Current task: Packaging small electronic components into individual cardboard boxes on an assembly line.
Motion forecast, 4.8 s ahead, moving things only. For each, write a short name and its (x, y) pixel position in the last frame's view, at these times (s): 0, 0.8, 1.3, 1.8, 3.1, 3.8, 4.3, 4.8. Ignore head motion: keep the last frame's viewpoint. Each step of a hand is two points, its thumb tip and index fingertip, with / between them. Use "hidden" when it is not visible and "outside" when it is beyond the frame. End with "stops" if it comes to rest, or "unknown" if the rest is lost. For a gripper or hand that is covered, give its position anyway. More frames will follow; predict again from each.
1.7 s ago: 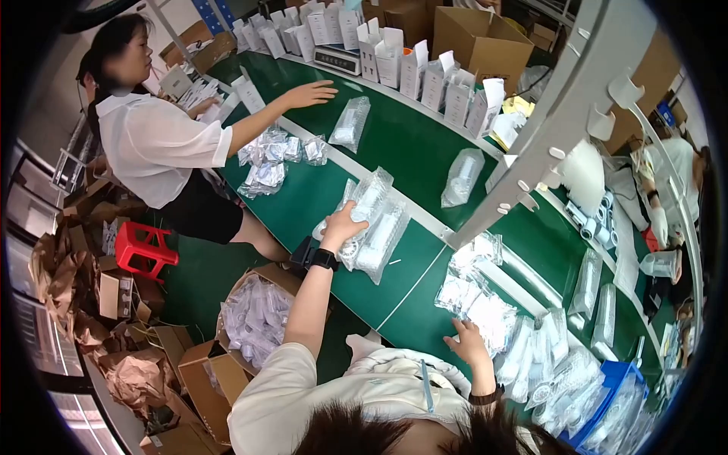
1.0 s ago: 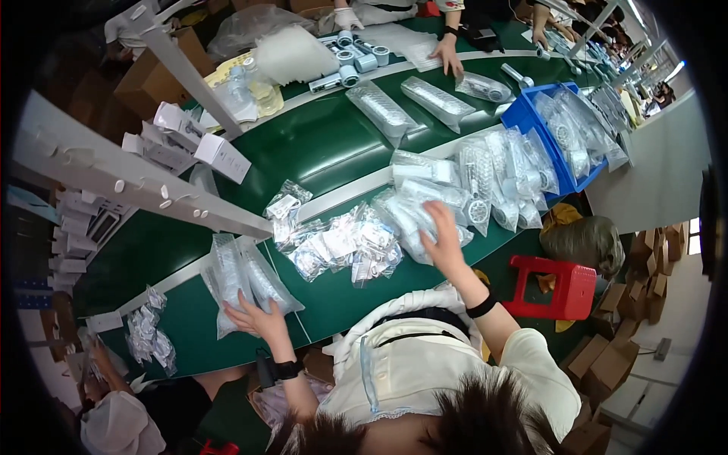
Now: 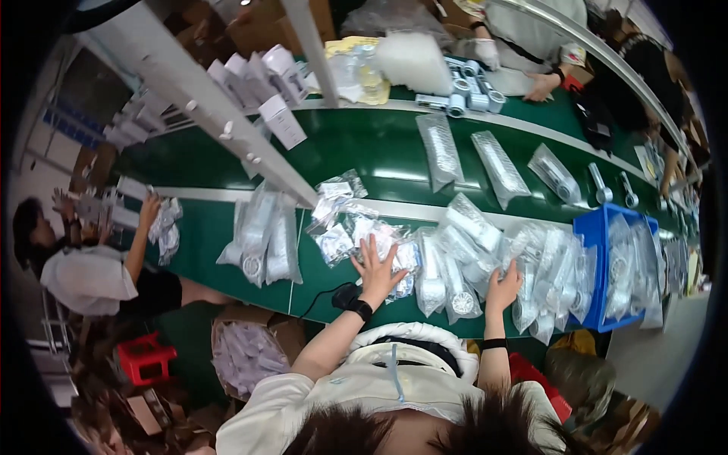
white cardboard box: hidden hidden hidden hidden (317, 249) (333, 247) (325, 244) (325, 263)
bubble-wrapped handheld fan: (499, 168) (499, 168) (499, 168) (499, 168) (499, 168) (387, 160) (351, 217) (334, 229)
bubble-wrapped handheld fan: (258, 225) (257, 221) (263, 224) (258, 245) stops
left hand: (403, 272)/(395, 246) (255, 239)/(233, 223) (269, 248)/(257, 228) (279, 267)/(263, 246) (289, 286)/(276, 243) (336, 279)/(318, 246) (343, 271)/(311, 255) (353, 279)/(320, 269)
right hand: (498, 272)/(513, 261) (502, 258)/(516, 243) (320, 300)/(311, 278) (345, 294)/(335, 270) (313, 288)/(326, 243) (387, 158)/(393, 126) (361, 213)/(395, 197) (340, 233)/(355, 214)

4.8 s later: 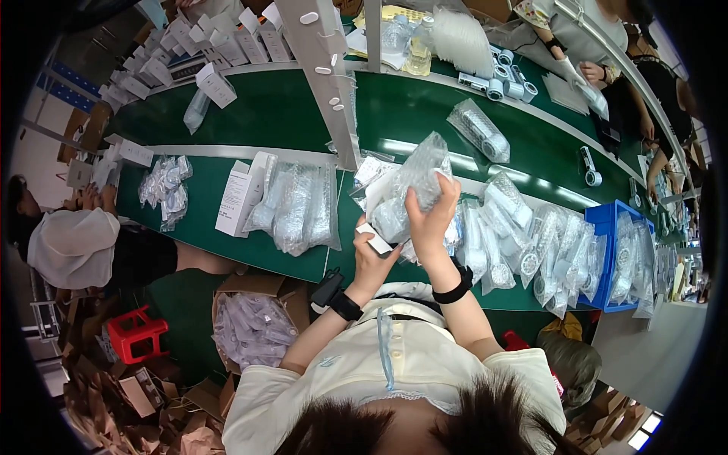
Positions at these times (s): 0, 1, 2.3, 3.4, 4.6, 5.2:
white cardboard box: (374, 227) (368, 238) (364, 240) (367, 239) (428, 96) (355, 81)
white cardboard box: (242, 198) (242, 198) (242, 198) (242, 198) (240, 196) (310, 234)
bubble-wrapped handheld fan: (407, 191) (363, 244) (361, 239) hidden hidden hidden
small clear accessory packet: hidden (368, 173) (373, 172) (365, 246) hidden hidden
left hand: (401, 245)/(372, 234) (361, 243)/(344, 226) (366, 256)/(361, 247) (361, 254)/(350, 238) (246, 203)/(222, 187) (309, 277)/(269, 250)
right hand: (408, 196)/(434, 178) (377, 235)/(381, 214) (377, 165)/(378, 154) (382, 263)/(379, 254) (417, 110)/(451, 86) (355, 271)/(360, 207)

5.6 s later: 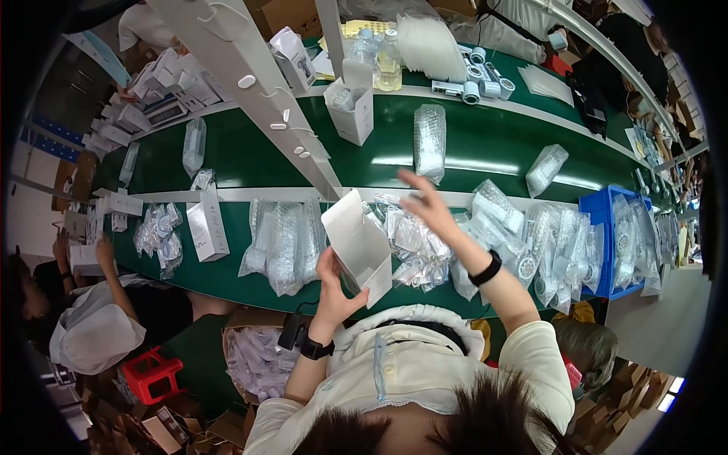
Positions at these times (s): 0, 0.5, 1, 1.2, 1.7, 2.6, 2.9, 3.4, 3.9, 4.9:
white cardboard box: (361, 250) (364, 236) (357, 239) (351, 256) (361, 262) (350, 255) (355, 261) (397, 105) (334, 125) (334, 125)
white cardboard box: (208, 227) (208, 227) (208, 227) (208, 227) (208, 227) (208, 227) (206, 223) (243, 258) (400, 254) (371, 236)
bubble-wrapped handheld fan: (429, 142) (418, 149) (358, 244) (348, 265) (353, 273) hidden hidden hidden hidden hidden
small clear accessory packet: hidden hidden hidden (390, 204) (392, 200) (359, 259) (363, 273) hidden hidden hidden
left hand: (370, 290)/(343, 253) (379, 269)/(356, 240) (380, 266)/(346, 257) (370, 280)/(339, 269) (365, 276)/(357, 264) (335, 265)/(333, 259) (211, 233)/(182, 229) (265, 301)/(215, 271) (400, 294)/(372, 242) (389, 267)/(356, 247)
right hand: (406, 207)/(407, 174) (427, 137)/(440, 121) (370, 248)/(379, 223) (398, 221)/(399, 204) (403, 205)/(409, 199) (376, 294)/(358, 272) (370, 286)/(376, 223) (384, 120)/(431, 90) (428, 262)/(433, 226) (519, 191)/(531, 162)

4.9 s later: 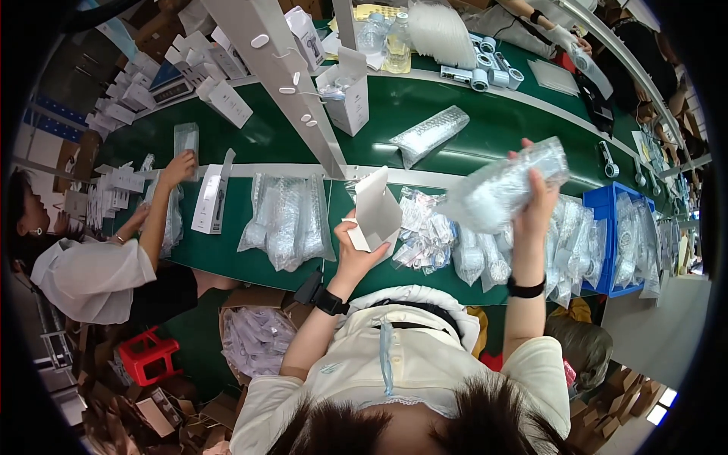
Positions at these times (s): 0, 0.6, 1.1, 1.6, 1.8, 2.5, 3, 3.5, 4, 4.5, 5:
white cardboard box: (373, 214) (361, 220) (357, 230) (357, 229) (356, 227) (374, 241) (374, 206) (382, 202) (400, 88) (367, 90) (367, 90)
white cardboard box: hidden hidden hidden hidden hidden (235, 210) (245, 194) (294, 243) (366, 228) (390, 228) (374, 237)
bubble-wrapped handheld fan: (506, 185) (372, 228) (362, 233) hidden hidden hidden hidden hidden hidden hidden hidden
bubble-wrapped handheld fan: hidden hidden (567, 176) (567, 176) (567, 176) (567, 176) (567, 176) (567, 176) (567, 176) (567, 176) (501, 142)
small clear accessory packet: hidden (440, 215) (446, 214) (359, 241) (359, 235) (383, 246) (391, 220) hidden hidden hidden hidden
left hand: (390, 246)/(357, 223) (388, 245)/(351, 235) (359, 245)/(352, 236) (352, 230)/(351, 229) (354, 229)/(351, 229) (365, 237)/(362, 236) (256, 212)/(232, 186) (313, 281)/(250, 245) (375, 266)/(340, 217) (384, 266)/(354, 216) (373, 261)/(350, 223)
right hand: (524, 171)/(537, 144) (385, 244)/(380, 220) (447, 228)/(443, 215) (375, 254)/(366, 247) (375, 253)/(371, 243) (393, 258)/(402, 197) (387, 246)/(405, 190) (399, 235)/(418, 186) (391, 104)/(434, 80) (404, 241)/(397, 218) (490, 172)/(500, 155)

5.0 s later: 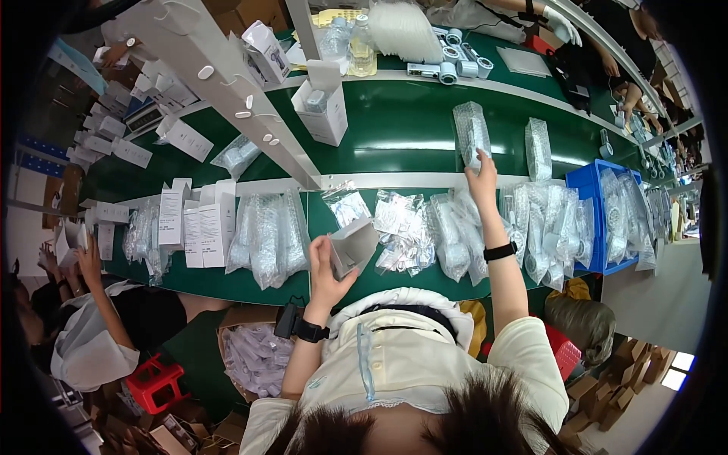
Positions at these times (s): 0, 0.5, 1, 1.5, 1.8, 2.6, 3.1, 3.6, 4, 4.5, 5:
white cardboard box: (353, 248) (355, 235) (345, 237) (335, 249) (344, 266) (339, 252) (342, 258) (253, 203) (220, 151) (216, 175) (215, 183)
white cardboard box: (218, 225) (218, 225) (218, 225) (218, 225) (218, 225) (218, 225) (218, 225) (218, 225) (218, 225) (179, 213) (154, 259)
bubble-wrapped handheld fan: (471, 136) (457, 142) (367, 206) (308, 294) (321, 300) hidden hidden hidden hidden hidden hidden
small clear accessory packet: (347, 205) (347, 205) (347, 205) (347, 205) (348, 205) (348, 251) (353, 266) (268, 225) hidden hidden hidden
left hand: (356, 271)/(327, 236) (362, 259)/(340, 229) (368, 251)/(334, 238) (366, 280)/(338, 268) (358, 290)/(338, 270) (341, 262)/(335, 258) (341, 266)/(335, 264) (238, 242)/(225, 234) (261, 239)/(250, 228) (221, 221)/(194, 220) (193, 291)/(170, 279)
right hand: (466, 166)/(474, 148) (454, 136)/(467, 119) (386, 204)/(426, 179) (366, 260)/(354, 243) (359, 213)/(353, 192) (353, 292)/(349, 287) (369, 280)/(362, 247) (259, 250)/(272, 172) (217, 172)/(237, 132) (222, 199)/(232, 156) (231, 215)/(232, 166)

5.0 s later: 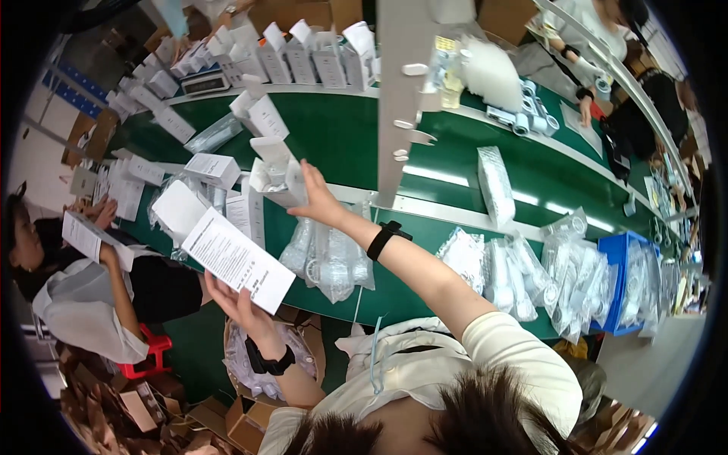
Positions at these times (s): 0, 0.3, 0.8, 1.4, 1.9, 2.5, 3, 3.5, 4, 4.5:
white cardboard box: (231, 253) (370, 256) (454, 278) (416, 267) (436, 251) (410, 246) (420, 269) (391, 276) (408, 263) (414, 263)
bubble-wrapped handheld fan: (531, 268) (531, 268) (531, 268) (531, 268) (521, 264) (472, 243) (467, 249) (401, 284) (418, 270) (421, 271)
bubble-wrapped handheld fan: (565, 226) (565, 226) (565, 226) (565, 226) (565, 226) (565, 226) (565, 226) (491, 209) (526, 247) (533, 264)
left hand: (243, 288)/(211, 268) (371, 329)/(331, 277) (445, 313)/(440, 273) (411, 298)/(398, 263) (426, 284)/(422, 249) (426, 279)/(400, 262) (434, 284)/(410, 265) (395, 303)/(370, 283) (411, 292)/(385, 271) (405, 269)/(400, 266)
right hand: (289, 212)/(301, 162) (403, 312)/(389, 251) (448, 311)/(453, 255) (456, 298)/(459, 269) (517, 260)/(521, 239) (452, 244)/(503, 227) (454, 255)/(483, 229) (490, 209)/(481, 194) (494, 240)/(499, 214) (468, 262)/(467, 250)

